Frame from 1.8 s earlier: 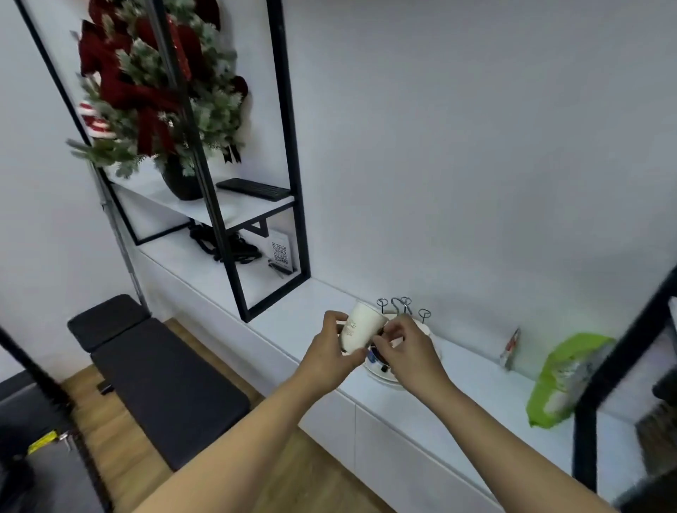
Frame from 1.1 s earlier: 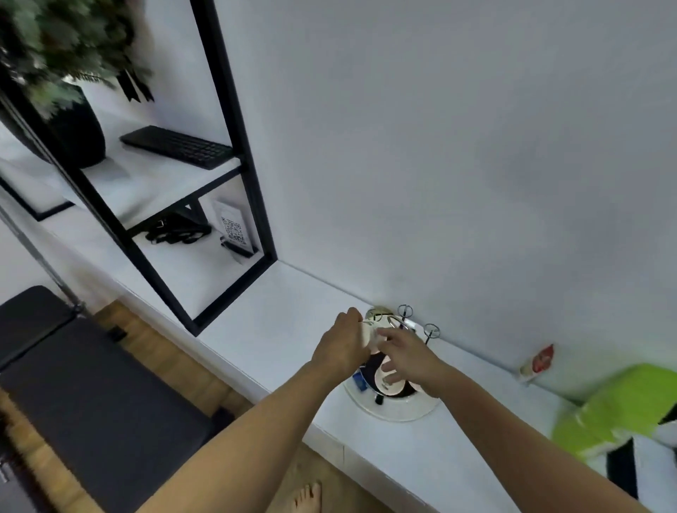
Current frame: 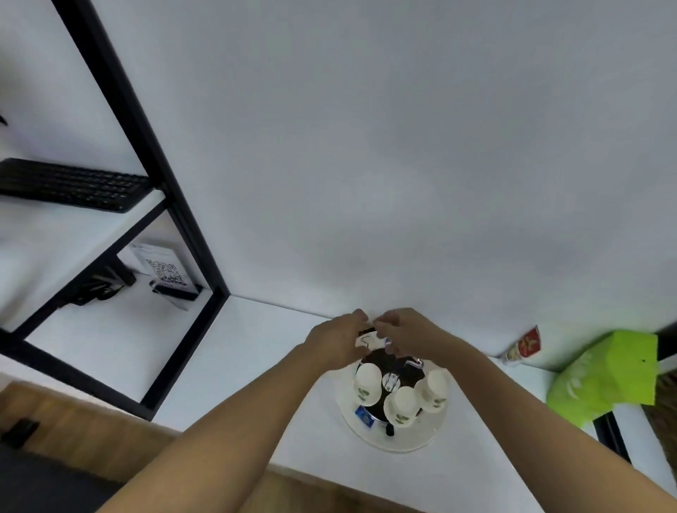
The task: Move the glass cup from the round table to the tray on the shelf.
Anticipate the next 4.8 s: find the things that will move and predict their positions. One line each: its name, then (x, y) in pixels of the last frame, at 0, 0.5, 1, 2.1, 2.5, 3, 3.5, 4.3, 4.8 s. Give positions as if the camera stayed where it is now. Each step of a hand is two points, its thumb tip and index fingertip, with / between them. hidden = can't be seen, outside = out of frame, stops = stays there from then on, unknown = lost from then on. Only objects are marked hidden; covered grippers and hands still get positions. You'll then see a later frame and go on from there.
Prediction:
left hand: (369, 349)/(364, 319) (315, 173)/(306, 147) (242, 187)/(215, 148) unknown
right hand: (377, 325)/(374, 333) (354, 165)/(344, 158) (290, 151)/(269, 142) unknown

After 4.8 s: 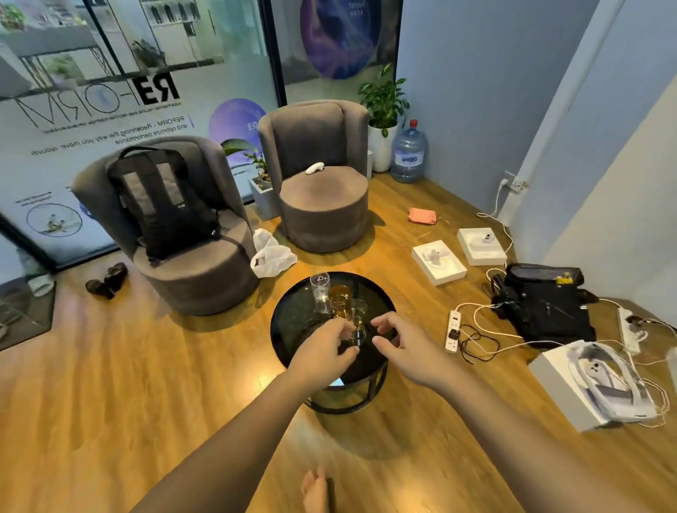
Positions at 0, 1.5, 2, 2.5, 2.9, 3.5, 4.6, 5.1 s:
smoky translucent glass cup: (358, 316) (356, 317) (380, 265) (470, 143) (592, 75) outside hidden hidden
left hand: (361, 348)/(357, 328) (358, 328)/(352, 313) (390, 279)/(381, 265) (463, 187)/(458, 155) (607, 119)/(575, 49) outside unknown
right hand: (373, 337)/(371, 321) (350, 324)/(364, 304) (366, 266)/(387, 253) (440, 141)/(484, 118) (554, 55)/(640, 16) outside unknown

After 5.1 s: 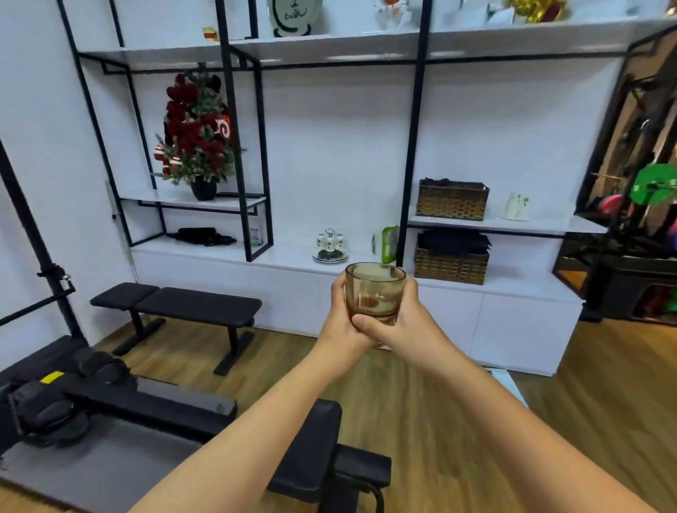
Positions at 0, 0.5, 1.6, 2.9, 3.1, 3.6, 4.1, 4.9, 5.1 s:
smoky translucent glass cup: (374, 293) (423, 227) (405, 206) (343, 204) (341, 210) (341, 223) (343, 231) stops
left hand: (390, 327)/(359, 277) (432, 253)/(410, 220) (410, 220)/(393, 200) (346, 208)/(340, 202) (344, 214)/(338, 209) (343, 228)/(340, 223) (342, 235)/(340, 232) (342, 227)/(341, 224) (339, 209)/(338, 206)
right hand: (354, 316)/(387, 267) (412, 239)/(430, 217) (401, 212)/(403, 207) (344, 201)/(342, 204) (341, 206)/(341, 210) (341, 218)/(340, 221) (342, 227)/(341, 231) (342, 221)/(341, 224) (342, 204)/(341, 205)

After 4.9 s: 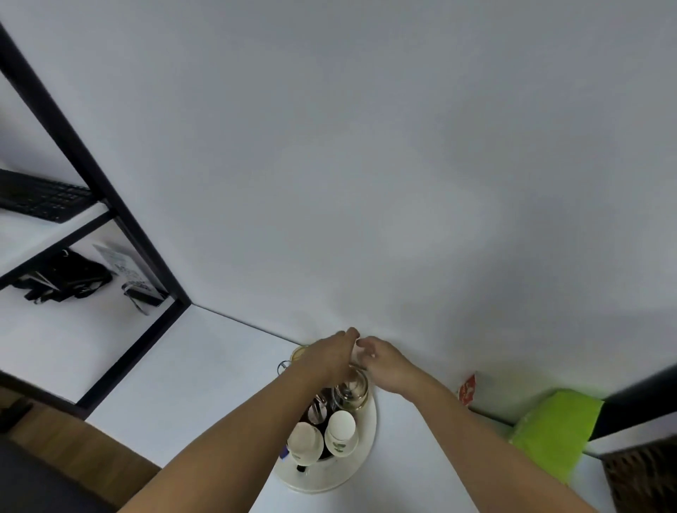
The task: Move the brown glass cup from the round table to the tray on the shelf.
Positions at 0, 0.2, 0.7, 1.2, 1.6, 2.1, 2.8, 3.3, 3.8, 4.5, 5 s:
left hand: (354, 373)/(354, 339) (344, 315)/(343, 283) (292, 231)/(263, 139) outside unknown
right hand: (358, 351)/(356, 342) (357, 299)/(356, 285) (318, 212)/(318, 153) outside unknown

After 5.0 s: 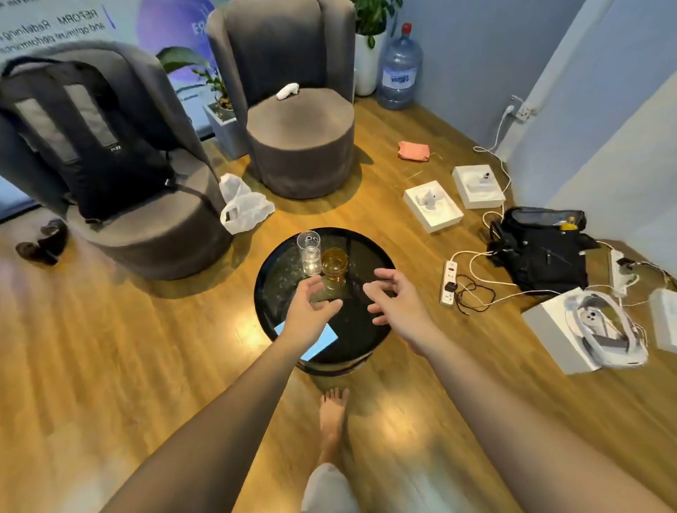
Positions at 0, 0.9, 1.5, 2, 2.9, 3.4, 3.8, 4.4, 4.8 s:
brown Chocolat glass cup: (334, 265) (335, 265) (356, 196) outside outside outside hidden hidden hidden
left hand: (344, 301)/(323, 277) (340, 279)/(324, 259) (363, 214)/(349, 193) (488, 29)/outside outside outside unknown
right hand: (365, 285)/(375, 272) (327, 275)/(345, 250) (341, 196)/(363, 183) outside outside unknown

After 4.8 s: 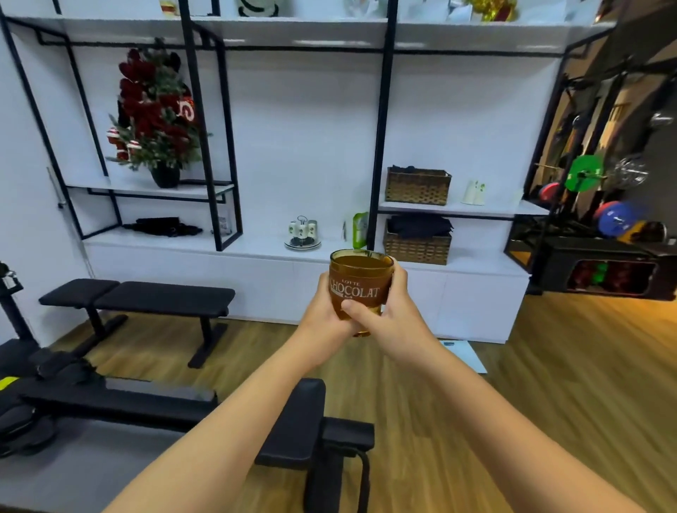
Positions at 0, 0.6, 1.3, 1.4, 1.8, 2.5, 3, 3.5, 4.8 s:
brown Chocolat glass cup: (361, 285) (407, 217) (395, 201) (388, 200) (351, 187) (310, 176) (294, 181) (290, 196) (293, 220)
left hand: (380, 311)/(356, 269) (417, 234)/(404, 214) (404, 212)/(389, 196) (395, 211)/(381, 194) (357, 196)/(345, 183) (315, 183)/(303, 177) (297, 181)/(286, 177) (294, 198)/(290, 193) (295, 225)/(292, 223)
right hand: (344, 301)/(376, 255) (399, 223)/(415, 201) (394, 205)/(397, 194) (387, 203)/(389, 194) (351, 188)/(351, 182) (312, 176)/(313, 175) (298, 178)/(300, 190) (293, 190)/(291, 193) (296, 216)/(295, 219)

